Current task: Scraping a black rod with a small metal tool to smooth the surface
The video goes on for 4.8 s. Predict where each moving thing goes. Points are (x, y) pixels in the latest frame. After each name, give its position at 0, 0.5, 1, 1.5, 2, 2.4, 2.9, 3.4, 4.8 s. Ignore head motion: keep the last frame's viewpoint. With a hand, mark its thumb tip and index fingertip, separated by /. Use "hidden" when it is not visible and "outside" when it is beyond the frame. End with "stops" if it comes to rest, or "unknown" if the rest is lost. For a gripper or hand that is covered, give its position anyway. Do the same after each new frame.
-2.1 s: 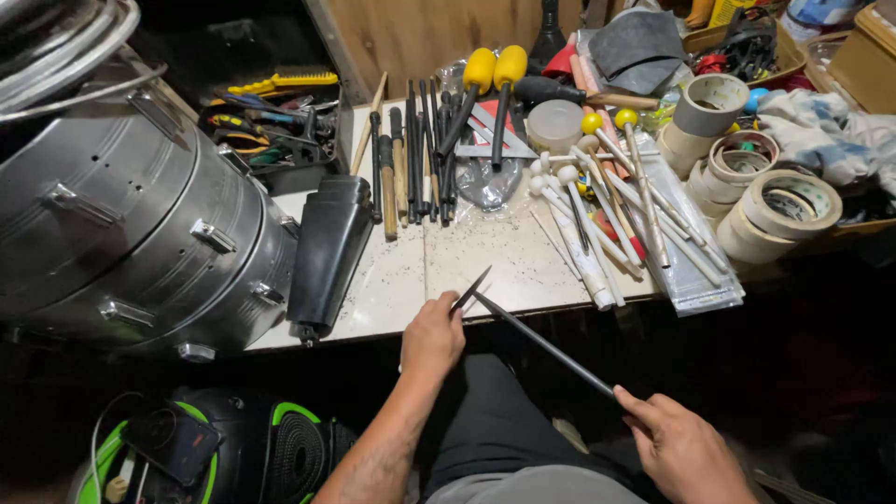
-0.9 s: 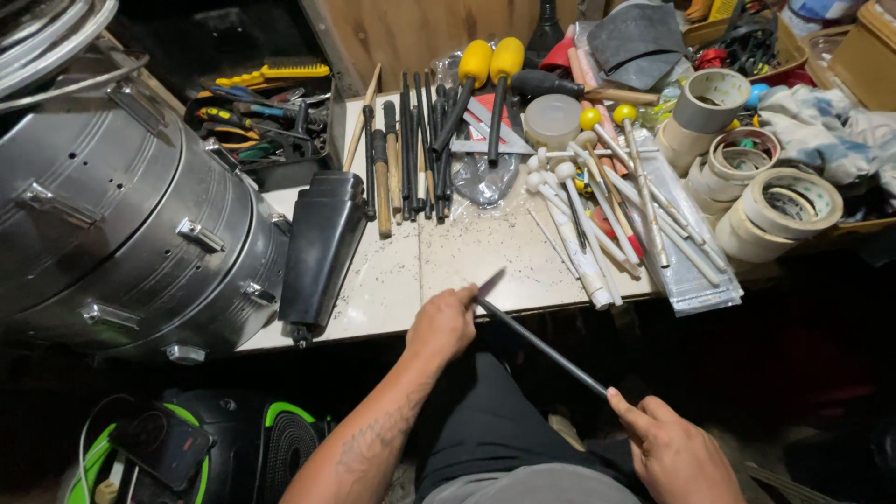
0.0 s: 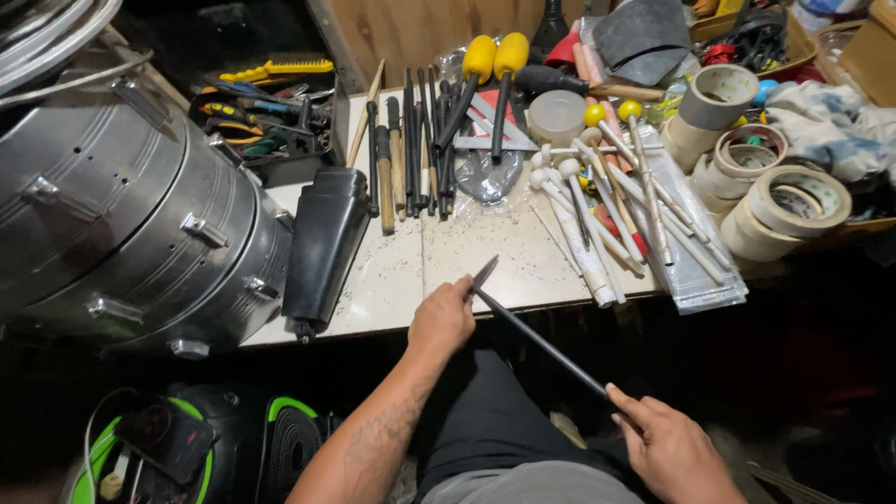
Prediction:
small knife with pale handle: (468, 291) (472, 292) (474, 292) (479, 298) (460, 288) (459, 285) (468, 280) (478, 289) (491, 294)
left hand: (469, 301)/(471, 280) (475, 301)/(478, 281) (478, 304)/(478, 281) (480, 310)/(484, 288) (462, 289)/(464, 280) (463, 285)/(463, 284) (474, 284)/(478, 271) (479, 299)/(487, 292) (497, 302)/(501, 291)
right hand: (619, 424)/(609, 387) (620, 415)/(611, 384) (618, 406)/(610, 388) (617, 406)/(605, 390) (613, 415)/(604, 394) (624, 415)/(617, 388) (624, 408)/(613, 387) stops

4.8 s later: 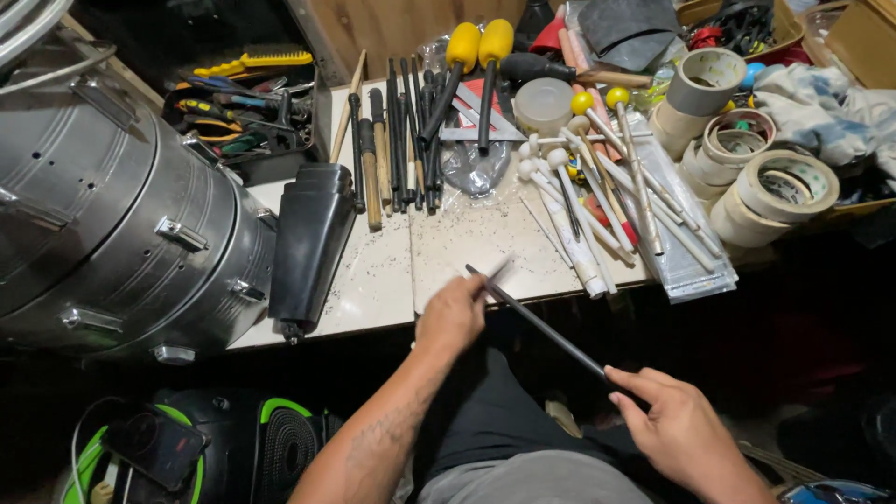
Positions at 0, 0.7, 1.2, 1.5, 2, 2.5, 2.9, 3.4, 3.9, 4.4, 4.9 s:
small knife with pale handle: (480, 288) (499, 308) (505, 316) (509, 324) (531, 337) (471, 291) (476, 294) (534, 339) (541, 366) (556, 379) (543, 363)
left hand: (486, 297)/(490, 286) (507, 320)/(506, 308) (504, 328)/(520, 311) (512, 329)/(522, 314) (530, 351)/(542, 335) (477, 295)/(480, 285) (481, 296)/(484, 292) (525, 360)/(547, 339) (534, 380)/(550, 364) (539, 400)/(565, 370) (538, 381)/(548, 357)
right hand: (615, 397)/(605, 371) (612, 399)/(601, 369) (611, 399)/(599, 370) (606, 402)/(595, 375) (603, 398)/(594, 370) (602, 398)/(598, 375) (605, 398)/(599, 378) (606, 385)/(590, 385) (604, 380)/(586, 400) (597, 379)/(578, 394) (595, 402)/(573, 389)

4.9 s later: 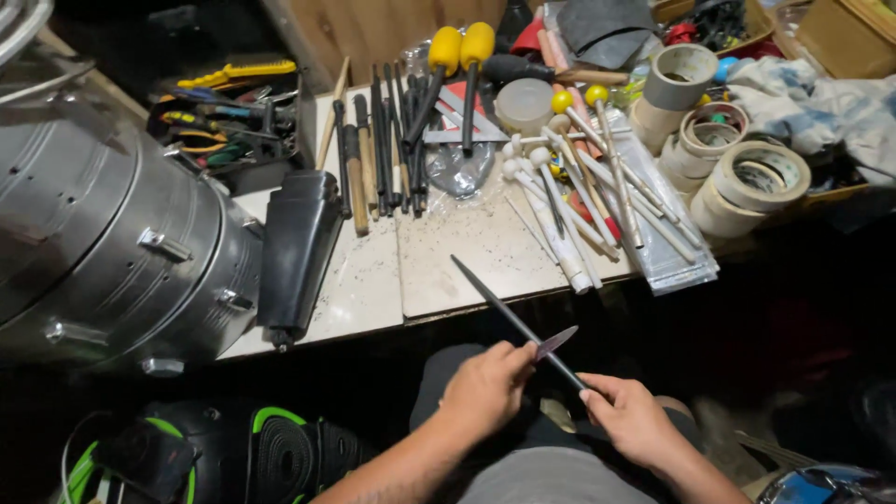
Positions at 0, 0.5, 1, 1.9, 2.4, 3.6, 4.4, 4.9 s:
small knife with pale handle: (532, 356) (498, 327) (523, 349) (461, 289) (480, 315) (518, 355) (486, 324) (438, 289)
left hand: (527, 373)/(536, 349) (502, 340)/(502, 317) (503, 375)/(527, 341) (457, 305)/(465, 290) (473, 344)/(499, 287) (511, 377)/(520, 346) (475, 356)/(493, 313) (437, 298)/(445, 286)
right hand: (585, 393)/(563, 380) (586, 383)/(564, 387) (591, 397)/(575, 378) (594, 397)/(585, 368) (606, 401)/(579, 369) (583, 401)/(568, 372) (578, 404)/(577, 376) (587, 393)/(588, 373)

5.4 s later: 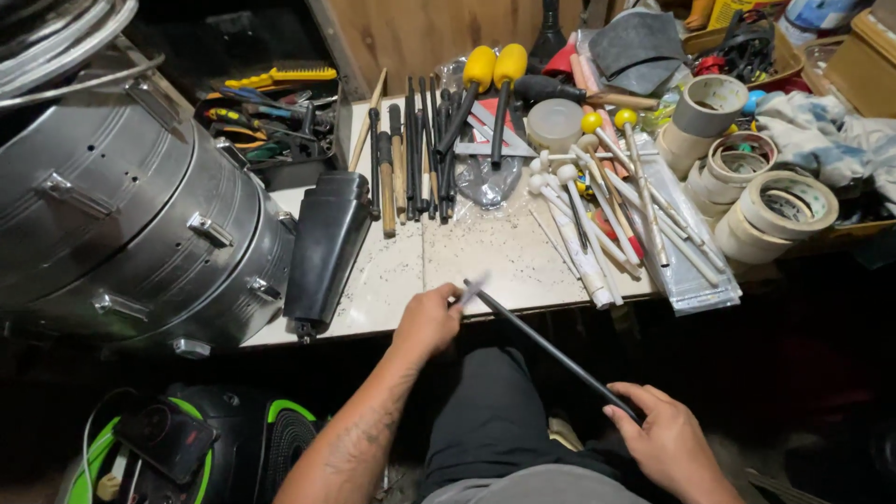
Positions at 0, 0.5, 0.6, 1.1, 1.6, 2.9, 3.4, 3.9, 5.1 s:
tapered black rod: (552, 351) (552, 351) (554, 353) (557, 355) (557, 354) hidden hidden hidden (535, 338)
small knife with pale handle: (456, 304) (445, 303) (422, 296) (396, 394) (386, 364) (463, 311) (458, 311) (476, 318) (448, 278)
left hand: (459, 308)/(462, 301) (443, 321)/(454, 295) (420, 303)/(419, 282) (397, 404)/(392, 373) (385, 357)/(387, 365) (472, 320)/(485, 294) (467, 318)/(478, 293) (481, 334)/(495, 298) (457, 288)/(464, 268)

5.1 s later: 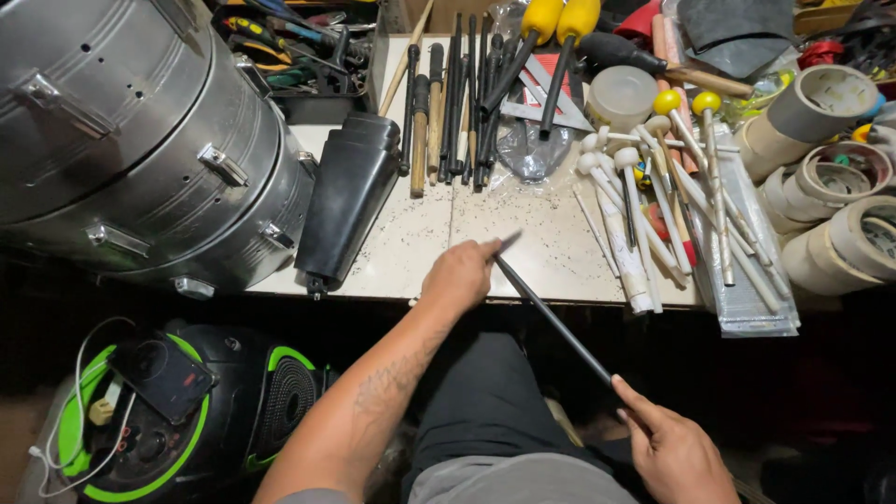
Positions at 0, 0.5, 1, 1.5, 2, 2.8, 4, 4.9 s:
small knife with pale handle: (484, 256) (522, 303) (489, 260) (488, 263) (503, 270) (503, 273) (519, 293) (484, 269)
left hand: (494, 269)/(503, 247) (512, 312)/(545, 281) (493, 265)/(498, 249) (494, 269)/(501, 250) (506, 274)/(514, 257) (505, 286)/(516, 267) (508, 301)/(543, 265) (486, 274)/(496, 253)
right hand: (627, 419)/(617, 377) (625, 416)/(615, 376) (622, 413)/(615, 379) (618, 412)/(612, 377) (618, 411)/(612, 376) (618, 408)/(611, 376) (623, 401)/(609, 378) (636, 430)/(631, 394)

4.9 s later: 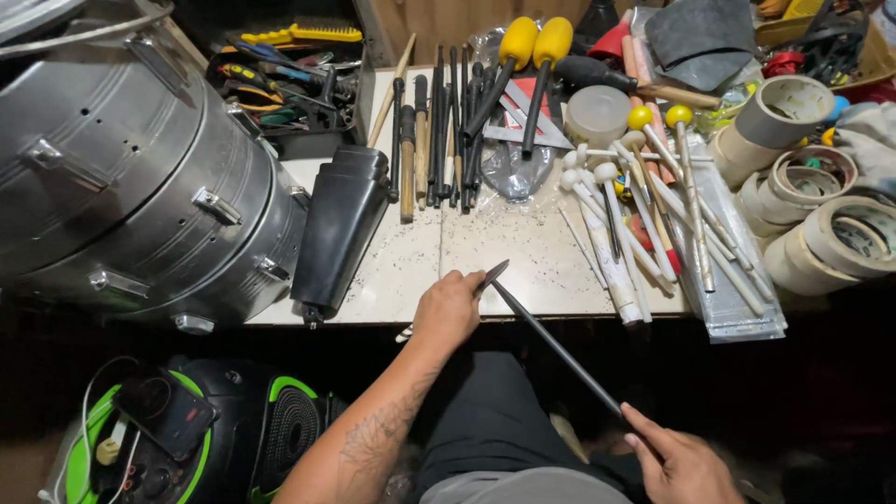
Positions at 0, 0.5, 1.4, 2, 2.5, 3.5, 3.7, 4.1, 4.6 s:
tapered black rod: (566, 356) (567, 360) (568, 366) (567, 369) (566, 371) stops
small knife with pale handle: (473, 290) (494, 304) (485, 329) (480, 319) (481, 317) (508, 352) (483, 317) (497, 340) (468, 311)
left hand: (476, 295)/(484, 274) (496, 307)/(505, 293) (496, 341)/(510, 319) (487, 331)/(503, 311) (484, 338)/(506, 310) (493, 363)/(520, 333) (485, 337)/(504, 314) (495, 347)/(515, 323) (478, 326)/(493, 305)
right hand: (635, 443)/(627, 406) (638, 446)/(627, 402) (635, 452)/(625, 405) (634, 453)/(625, 408) (635, 446)/(626, 415) (624, 449)/(617, 419) (622, 444)/(612, 422) (625, 446)/(613, 424) (624, 453)/(621, 422)

